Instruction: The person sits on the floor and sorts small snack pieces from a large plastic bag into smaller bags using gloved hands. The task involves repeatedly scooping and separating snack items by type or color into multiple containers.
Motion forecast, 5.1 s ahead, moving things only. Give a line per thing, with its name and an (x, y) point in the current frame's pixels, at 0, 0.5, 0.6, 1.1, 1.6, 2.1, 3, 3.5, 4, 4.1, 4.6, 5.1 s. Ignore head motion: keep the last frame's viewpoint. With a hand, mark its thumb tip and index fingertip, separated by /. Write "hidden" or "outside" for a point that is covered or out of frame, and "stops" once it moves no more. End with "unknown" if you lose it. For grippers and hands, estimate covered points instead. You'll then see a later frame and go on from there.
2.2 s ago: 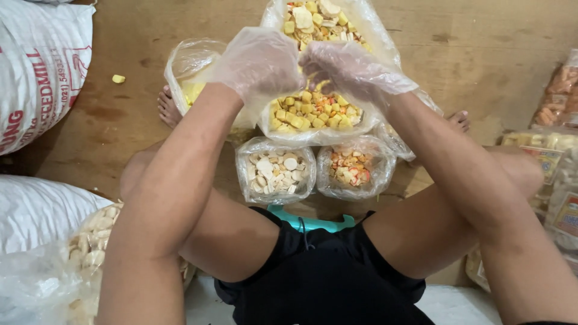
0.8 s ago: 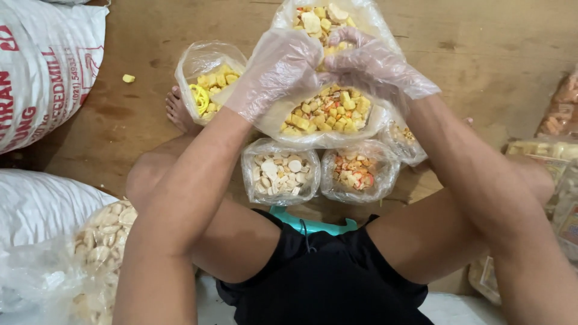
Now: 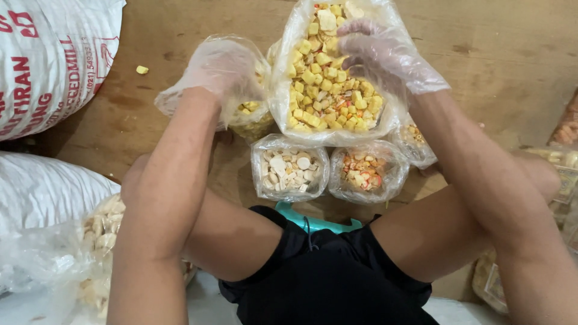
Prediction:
handful of yellow snack cubes: hidden hidden hidden hidden (314, 81) (339, 70) (313, 66) (298, 63) hidden hidden hidden hidden
left hand: (268, 100)/(239, 91) (312, 75)/(290, 81) (297, 80)/(272, 87) (244, 77)/(245, 83) (316, 86)/(292, 75) (339, 79)/(318, 81) (345, 93)/(310, 80) (291, 74)/(286, 70) (231, 75)/(250, 68) (232, 76)/(246, 82) (255, 74)/(265, 83) (352, 96)/(322, 82)
right hand: (337, 50)/(336, 36) (312, 71)/(315, 76) (312, 80)/(313, 87) (310, 125)/(311, 134) (320, 90)/(316, 87) (357, 72)/(356, 84) (361, 84)/(361, 89) (344, 97)/(337, 96) (342, 107)/(319, 93) (340, 99)/(320, 96) (352, 103)/(354, 113) (343, 82)/(345, 92)

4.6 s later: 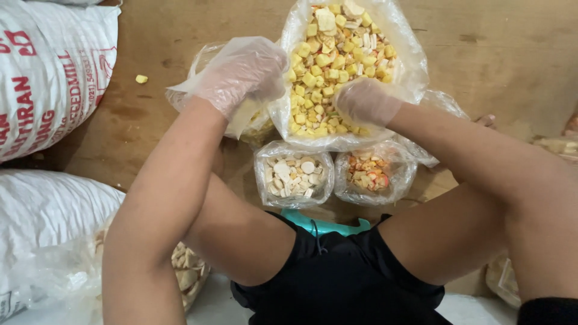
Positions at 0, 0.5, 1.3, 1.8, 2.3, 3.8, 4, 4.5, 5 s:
white rectangular snack piece: hidden hidden hidden hidden hidden hidden hidden (293, 79) (289, 68)
left hand: (255, 79)/(266, 88) (356, 97)/(325, 85) (273, 62)/(262, 69) (258, 97)/(239, 96) (310, 90)/(277, 76) (256, 84)/(253, 89) (277, 83)/(262, 88) (283, 83)/(269, 89) (284, 71)/(268, 83)
right hand: (356, 100)/(359, 111) (346, 81)/(349, 91) (369, 84)/(370, 60) (370, 85)/(356, 71) (326, 84)/(324, 83) (295, 91)/(302, 99) (298, 91)/(298, 98) (298, 83)/(312, 96) (319, 74)/(310, 89)

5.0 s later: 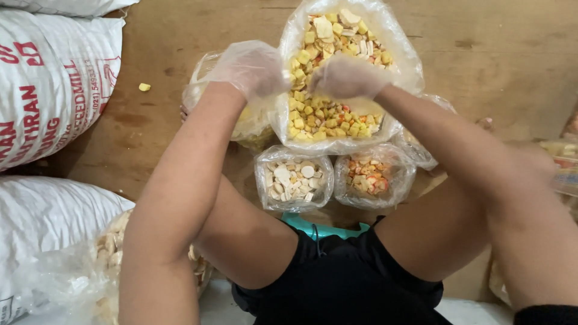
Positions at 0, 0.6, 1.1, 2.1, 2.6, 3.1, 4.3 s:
white rectangular snack piece: (286, 75) hidden hidden hidden (236, 93) stops
white round snack slice: hidden hidden hidden (338, 94) (307, 169) hidden hidden
left hand: (281, 78)/(265, 89) (256, 90)/(250, 98) (268, 84)/(267, 96) (328, 100)/(316, 105) (293, 169)/(293, 156) (298, 104)/(299, 108) (300, 90)/(295, 93)
right hand: (315, 80)/(307, 95) (321, 97)/(322, 103) (322, 94)/(326, 103) (340, 101)/(335, 98) (356, 138)/(354, 130) (358, 151)/(362, 142) (360, 157)/(360, 152)

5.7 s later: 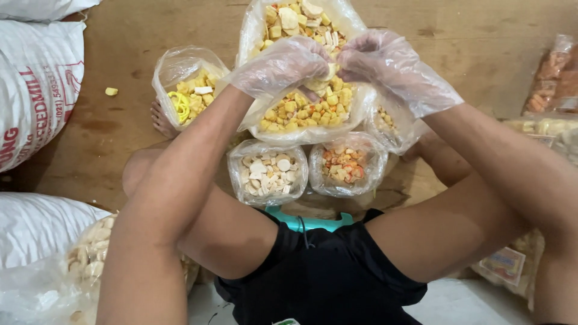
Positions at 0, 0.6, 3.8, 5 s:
clump of pale yellow snack slices: (325, 76) (324, 99) hidden hidden
left hand: (328, 74)/(328, 72) (334, 99)/(329, 99) (304, 99)/(294, 110) (281, 95)/(272, 112)
right hand: (338, 60)/(340, 62) (348, 108)/(341, 89) (372, 98)/(359, 87) (329, 95)/(326, 99)

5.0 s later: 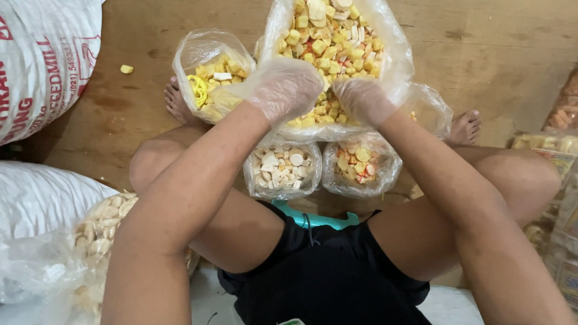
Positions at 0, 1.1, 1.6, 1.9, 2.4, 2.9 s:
yellow snack cube: hidden hidden (367, 76) (353, 71) (328, 67) hidden
left hand: (303, 87)/(292, 103) (331, 84)/(313, 95) (252, 83)/(240, 83) (289, 83)/(267, 79) (320, 71)/(309, 83) (249, 77)/(246, 93)
right hand: (348, 91)/(345, 95) (344, 87)/(331, 71) (363, 67)/(362, 54) (358, 75)/(350, 63) (330, 57)/(328, 54) (346, 102)/(335, 92)

